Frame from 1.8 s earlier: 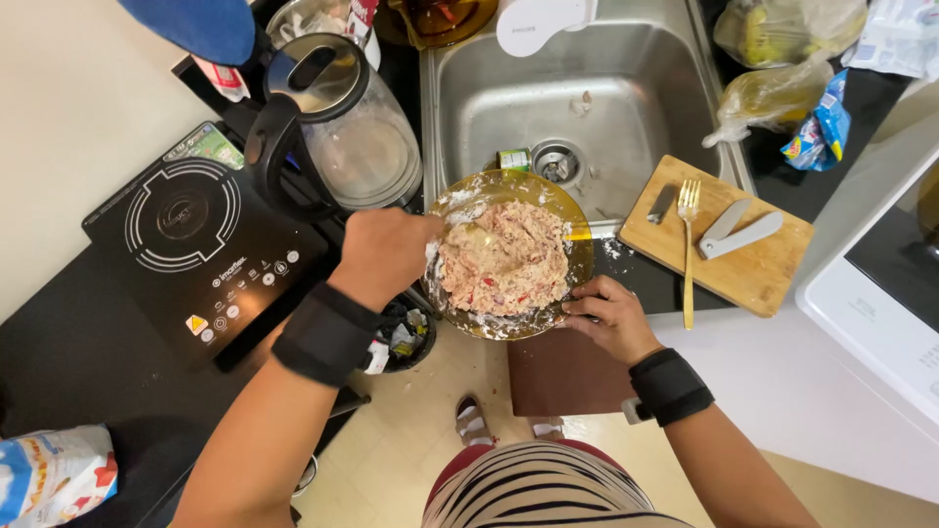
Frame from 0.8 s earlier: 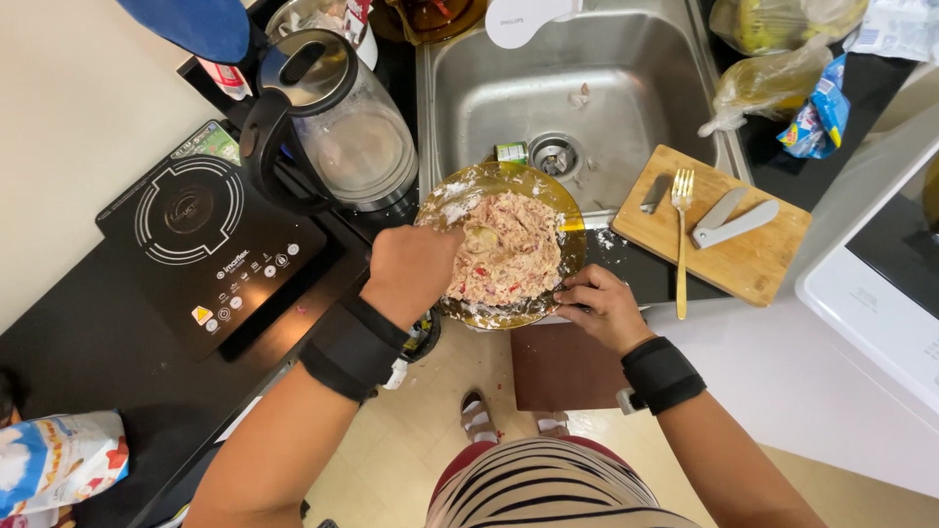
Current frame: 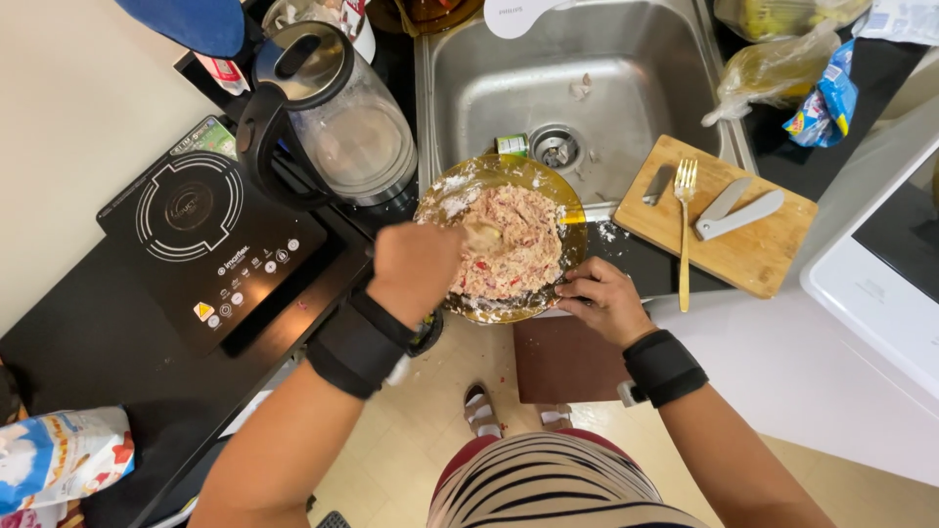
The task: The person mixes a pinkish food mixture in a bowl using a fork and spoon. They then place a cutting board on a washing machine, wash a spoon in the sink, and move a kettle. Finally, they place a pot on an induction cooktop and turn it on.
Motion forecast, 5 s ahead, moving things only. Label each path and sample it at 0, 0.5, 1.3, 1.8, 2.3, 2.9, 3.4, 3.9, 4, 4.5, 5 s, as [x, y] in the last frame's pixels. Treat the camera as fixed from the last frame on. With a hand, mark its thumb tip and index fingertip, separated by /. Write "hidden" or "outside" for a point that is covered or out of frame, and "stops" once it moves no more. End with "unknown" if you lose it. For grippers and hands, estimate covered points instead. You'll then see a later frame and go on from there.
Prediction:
gold spoon: [467, 238] [445, 223] [436, 283] [448, 301] [458, 299] [449, 253] [447, 265] [467, 291] [471, 295] [468, 288] [446, 304]
left hand: [444, 248]/[446, 252] [422, 237]/[423, 242] [418, 319]/[425, 305] [430, 337]/[445, 317] [459, 322]/[454, 325] [431, 267]/[429, 269] [440, 276]/[434, 271] [449, 309]/[450, 305] [450, 313]/[449, 308] [456, 313]/[458, 299] [433, 329]/[430, 319]

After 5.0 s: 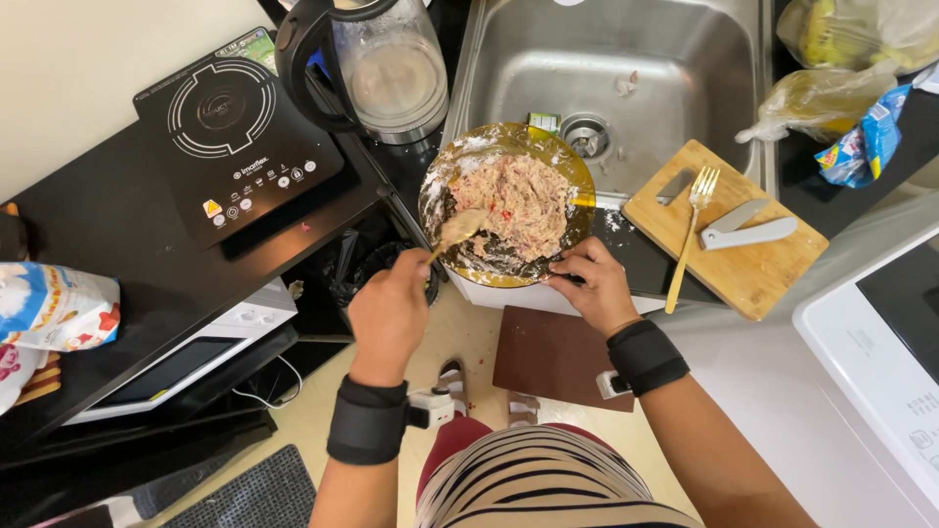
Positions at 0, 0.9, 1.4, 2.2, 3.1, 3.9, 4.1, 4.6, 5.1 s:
gold spoon: [440, 248] [460, 258] [478, 257] [459, 238] [459, 241] [464, 228] [459, 248] [458, 246] [480, 242]
left hand: [422, 268]/[421, 259] [436, 277]/[445, 273] [456, 273]/[468, 267] [431, 255]/[443, 248] [436, 259]/[440, 261] [436, 246]/[441, 246] [432, 269]/[437, 270] [428, 255]/[431, 258] [453, 240]/[449, 247]
right hand: [546, 282]/[554, 268] [565, 276]/[573, 271] stops

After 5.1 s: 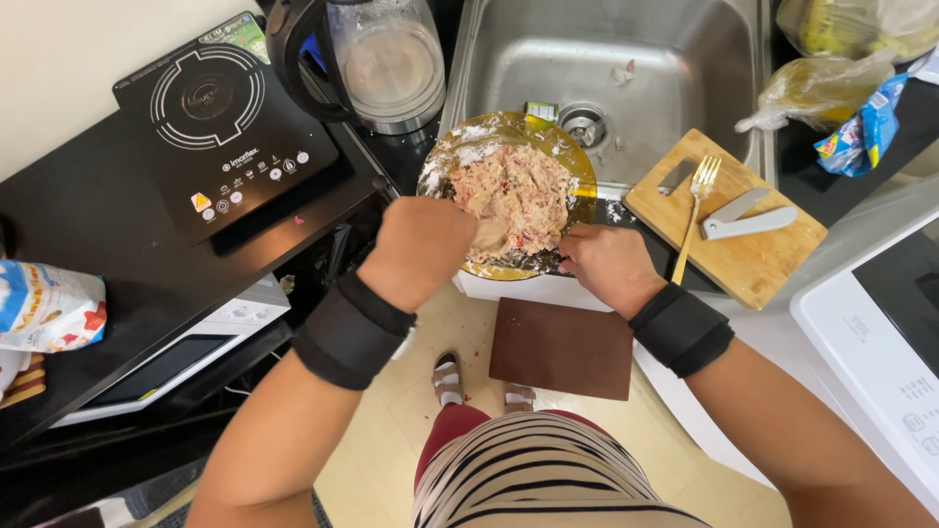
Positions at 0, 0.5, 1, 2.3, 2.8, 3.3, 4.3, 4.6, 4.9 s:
gold spoon: [481, 235] [482, 236] [428, 181] [440, 251] [425, 247] [449, 249] [443, 123] [467, 131] [501, 146]
left hand: [454, 233]/[449, 240] [455, 238]/[453, 246] [403, 201]/[405, 204] [418, 264]/[419, 257] [397, 252]/[401, 244] [416, 257]/[436, 249] [409, 133]/[419, 131] [437, 134]/[449, 131] [470, 150]/[500, 143]
right hand: [563, 267]/[571, 261] [563, 265]/[569, 257] [564, 267]/[573, 260] [520, 288]/[522, 275] [518, 300]/[512, 278] [504, 289]/[500, 273] [502, 281]/[510, 273] [543, 286]/[537, 264] [549, 285]/[543, 265]

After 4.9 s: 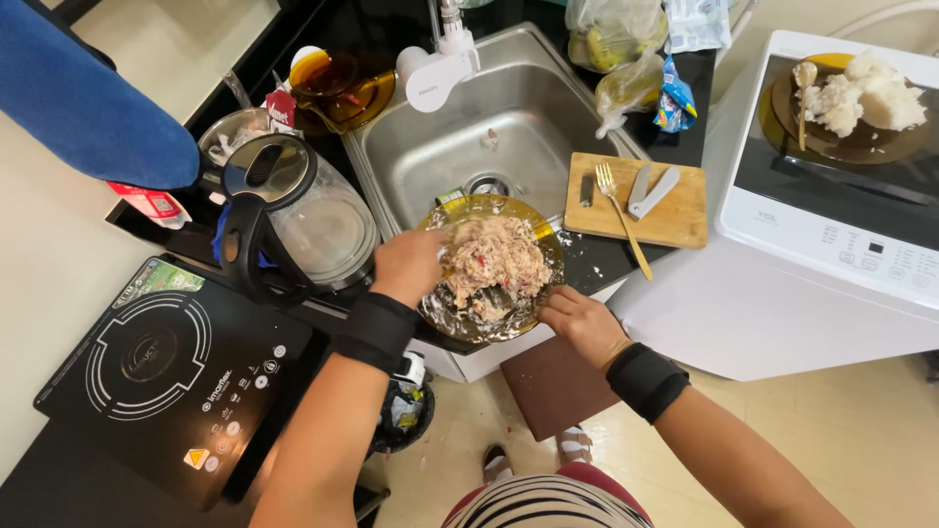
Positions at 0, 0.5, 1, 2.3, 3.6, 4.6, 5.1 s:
gold spoon: [450, 242] [438, 276] [439, 290] [455, 225] [443, 269] [463, 310] [472, 315]
left hand: [429, 258]/[448, 240] [411, 292]/[432, 273] [417, 310]/[430, 300] [428, 234]/[429, 231] [406, 288]/[430, 267] [436, 339]/[457, 314] [442, 340]/[466, 321]
right hand: [557, 322]/[542, 310] [555, 321]/[543, 312] [544, 324]/[536, 314] [561, 326]/[563, 291] [567, 320]/[563, 308] stops

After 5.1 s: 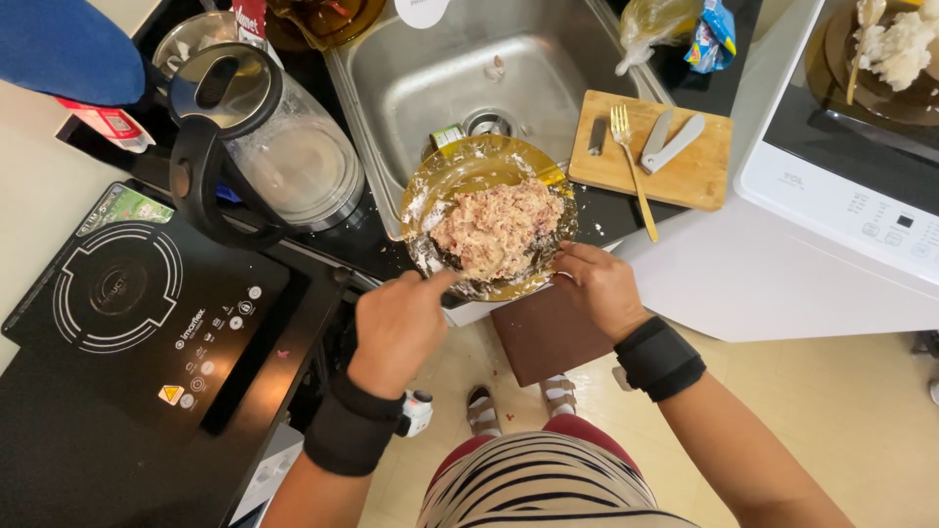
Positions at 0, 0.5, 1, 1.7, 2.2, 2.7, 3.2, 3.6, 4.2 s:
gold spoon: [461, 271] [454, 253] [440, 238] [459, 220] [449, 178] [472, 163] [497, 178] [455, 238] [432, 267]
amber glass bowl of pinkish mixture: [487, 219] [488, 218] [488, 218] [488, 221] [483, 224] [488, 227] [487, 223] [477, 226] [471, 232]
left hand: [427, 297]/[453, 278] [416, 272]/[435, 257] [414, 260]/[426, 251] [434, 229]/[449, 221] [413, 182]/[419, 181] [444, 159]/[462, 159] [475, 176]/[486, 182] [429, 261]/[444, 246] [561, 414]/[550, 290]
right hand: [559, 278]/[556, 264] [558, 281]/[554, 267] [549, 289]/[542, 278] [557, 284]/[550, 274] [561, 285]/[542, 255] [561, 286]/[546, 268] [546, 285]/[547, 261] [543, 287]/[541, 264] [531, 334]/[555, 250]

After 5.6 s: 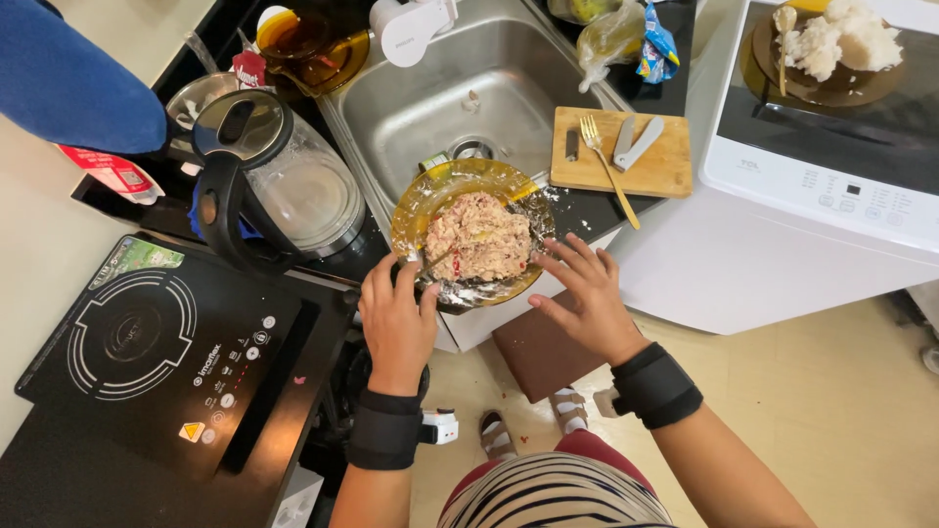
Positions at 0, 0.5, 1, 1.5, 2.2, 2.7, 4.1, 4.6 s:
gold spoon: [443, 257] [443, 257] [443, 257] [443, 257] [444, 261] [455, 250] [433, 255] [469, 239]
left hand: [435, 288]/[416, 263] [426, 291]/[408, 274] [576, 357]/[544, 248] [447, 272]/[427, 260] [428, 291]/[427, 276] [444, 277]/[435, 284] [408, 275]/[414, 270] [439, 256]/[455, 242]
right hand: [533, 302]/[536, 256] [530, 298]/[545, 242] [543, 294]/[559, 236] [526, 301]/[528, 265] [523, 293]/[528, 279] [522, 291]/[529, 280] [529, 282]/[535, 277] [527, 283]/[534, 277]

